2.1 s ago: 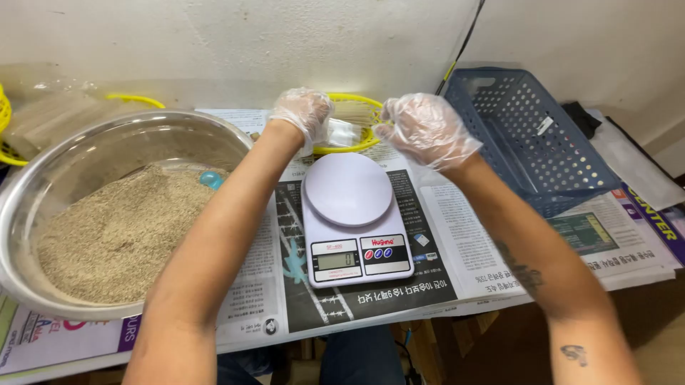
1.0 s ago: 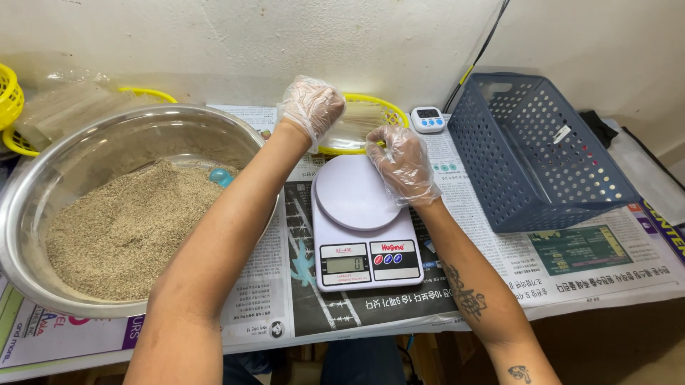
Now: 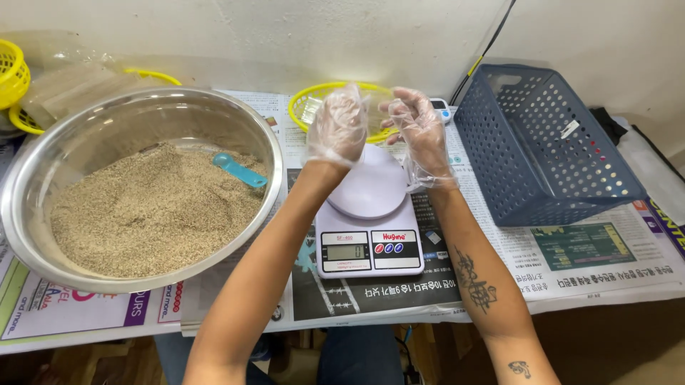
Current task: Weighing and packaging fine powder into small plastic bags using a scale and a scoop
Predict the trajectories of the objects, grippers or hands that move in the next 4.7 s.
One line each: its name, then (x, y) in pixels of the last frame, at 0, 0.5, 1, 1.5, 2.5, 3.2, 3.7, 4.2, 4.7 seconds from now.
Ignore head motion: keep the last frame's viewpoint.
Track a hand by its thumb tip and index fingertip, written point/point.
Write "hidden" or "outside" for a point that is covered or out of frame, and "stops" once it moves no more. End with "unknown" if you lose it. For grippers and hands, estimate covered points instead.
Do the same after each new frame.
small clear plastic bag: (372, 111) (363, 136) (352, 145) (349, 145) (348, 159) (344, 150) (344, 147) (344, 149) (353, 151)
left hand: (370, 98)/(363, 105) (373, 142)/(358, 138) (341, 162)/(346, 167) (342, 152)/(337, 161) (351, 165)/(341, 166) (332, 158)/(340, 164) (341, 151)/(339, 153) (330, 154)/(332, 147) (358, 168)/(342, 142)
right hand: (394, 104)/(396, 92) (360, 131)/(371, 130) (356, 130)/(354, 132) (352, 128)/(359, 141) (340, 154)/(352, 148) (337, 142)/(342, 132) (345, 139)/(349, 142) (347, 146)/(351, 141) (354, 146)/(347, 141)

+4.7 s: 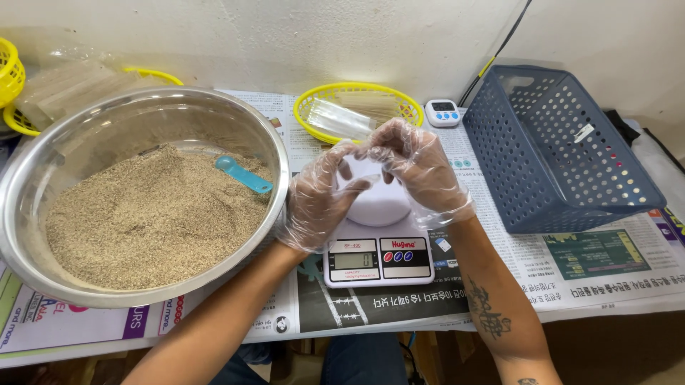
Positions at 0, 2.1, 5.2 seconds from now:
small clear plastic bag: (366, 158) (138, 113) (160, 148)
blue plastic measuring scoop: (244, 175) (220, 180) (212, 161)
left hand: (371, 176)/(354, 149) (130, 135)/(110, 125) (150, 147)/(134, 149)
right hand: (367, 153)/(359, 148) (242, 210)/(247, 188) (221, 137)/(251, 149)

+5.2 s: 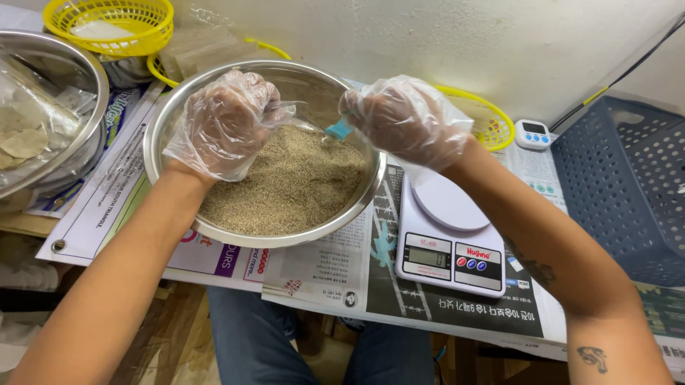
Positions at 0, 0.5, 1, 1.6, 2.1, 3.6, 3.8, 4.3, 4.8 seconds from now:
small clear plastic bag: (287, 111) (302, 100) (307, 108) (303, 107) (302, 106) (300, 108) (298, 104) (301, 105) (299, 95)
blue plastic measuring scoop: (340, 129) (338, 144) (341, 139) (352, 117) (364, 112) (339, 76) (342, 70) (350, 65) (362, 47)
left hand: (281, 108)/(265, 108) (283, 96)/(275, 94) (297, 102)/(284, 108) (293, 112)/(280, 107) (300, 116)/(281, 106) (317, 117)/(316, 102) (327, 111)/(309, 105) (311, 85)/(325, 113) (310, 88)/(313, 102)
right hand: (350, 110)/(376, 126) (333, 128)/(335, 146) (338, 110)/(356, 134) (364, 79)/(359, 104) (378, 68)/(374, 93) (371, 32)/(357, 52) (375, 26)/(362, 47) (381, 25)/(366, 46) (404, 20)/(399, 36)

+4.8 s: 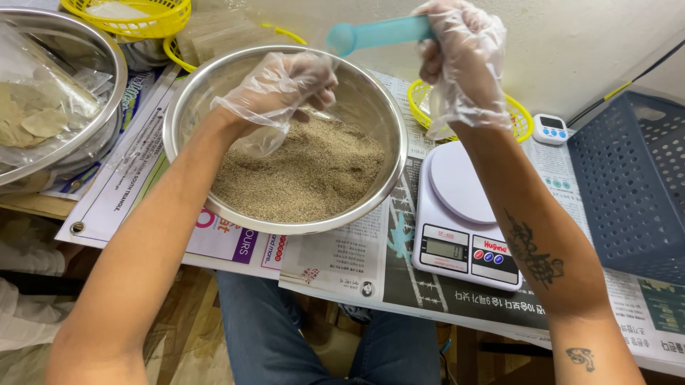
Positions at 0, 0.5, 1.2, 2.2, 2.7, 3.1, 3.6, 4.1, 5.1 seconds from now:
small clear plastic bag: (318, 80) (298, 69) (320, 65) (439, 105) (509, 155) (492, 150) (481, 160) (484, 161) (487, 177)
blue plastic measuring scoop: (380, 33) (344, 141) (350, 148) stops
left hand: (331, 72)/(332, 88) (301, 45)/(305, 42) (307, 52)/(300, 45) (378, 61)/(374, 43) (496, 186)/(503, 158) (473, 161)/(467, 157) (487, 163)/(474, 156) (486, 165)/(478, 159) (465, 140)/(458, 133)
right hand: (432, 3)/(425, 20) (338, 158)/(345, 152) (333, 74)/(330, 72) (458, 97)/(460, 100) (527, 152)/(528, 150) (514, 143)/(512, 139) (483, 164)/(492, 161) (495, 166)/(501, 158) (490, 177)/(502, 153)

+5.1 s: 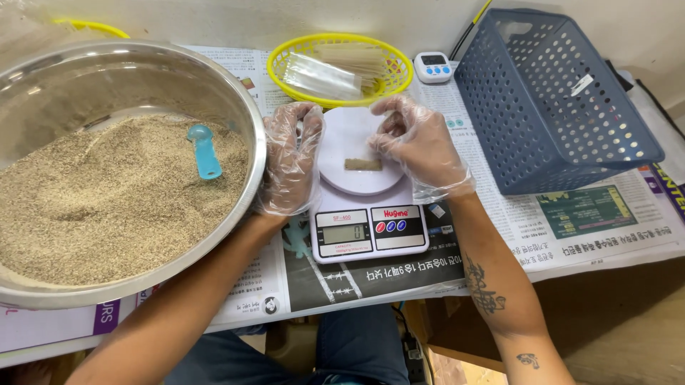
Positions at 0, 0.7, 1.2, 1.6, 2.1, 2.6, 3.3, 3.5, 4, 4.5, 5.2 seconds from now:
small clear plastic bag: (360, 148) (360, 148) (360, 148) (360, 148) (355, 153) (356, 157) (365, 135) (367, 133) (357, 149) stops
left hand: (317, 112)/(311, 106) (321, 112)/(314, 107) (323, 125)/(303, 100) (331, 130)/(309, 103) (349, 134)/(319, 113) (347, 120)/(341, 112) (354, 138)/(343, 110) (360, 147)/(349, 116) (358, 144)/(351, 139) (354, 141)/(346, 141) (359, 138)/(353, 133)
right hand: (367, 143)/(372, 113) (389, 109)/(392, 106) (391, 111)/(390, 110) (390, 112)/(387, 110) (361, 134)/(363, 128) (355, 142)/(359, 119) (371, 123)/(374, 114) (371, 127)/(373, 119) (361, 143)/(362, 146) (351, 144)/(356, 133) (353, 139)/(359, 122)

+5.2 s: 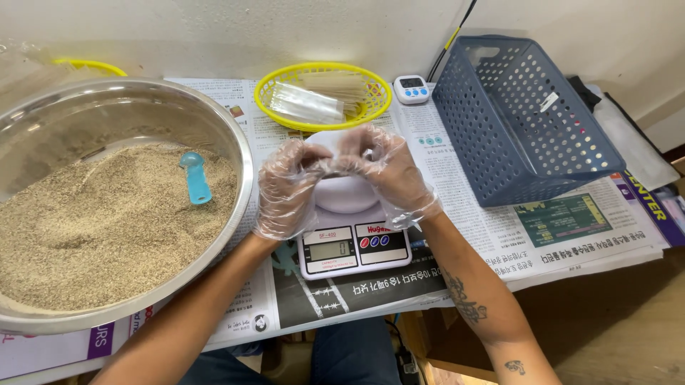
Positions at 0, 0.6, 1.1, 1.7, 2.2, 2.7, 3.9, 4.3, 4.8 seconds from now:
small clear plastic bag: (336, 168) (401, 117) (538, 53) (497, 86) hidden hidden hidden hidden hidden
left hand: (337, 160)/(333, 155) (402, 99)/(401, 97) (512, 19)/(500, 3) (488, 53)/(472, 48) (484, 46)/(472, 42) (487, 48)/(471, 43) (314, 77)/(309, 80) (319, 100)/(310, 89) (312, 69)/(313, 71)
right hand: (332, 161)/(337, 145) (376, 128)/(383, 124) (551, 49)/(540, 49) (489, 90)/(487, 89) (476, 97)/(487, 88) (460, 97)/(469, 107) (443, 83)/(429, 76) (359, 107)/(358, 104) (361, 115)/(357, 104)

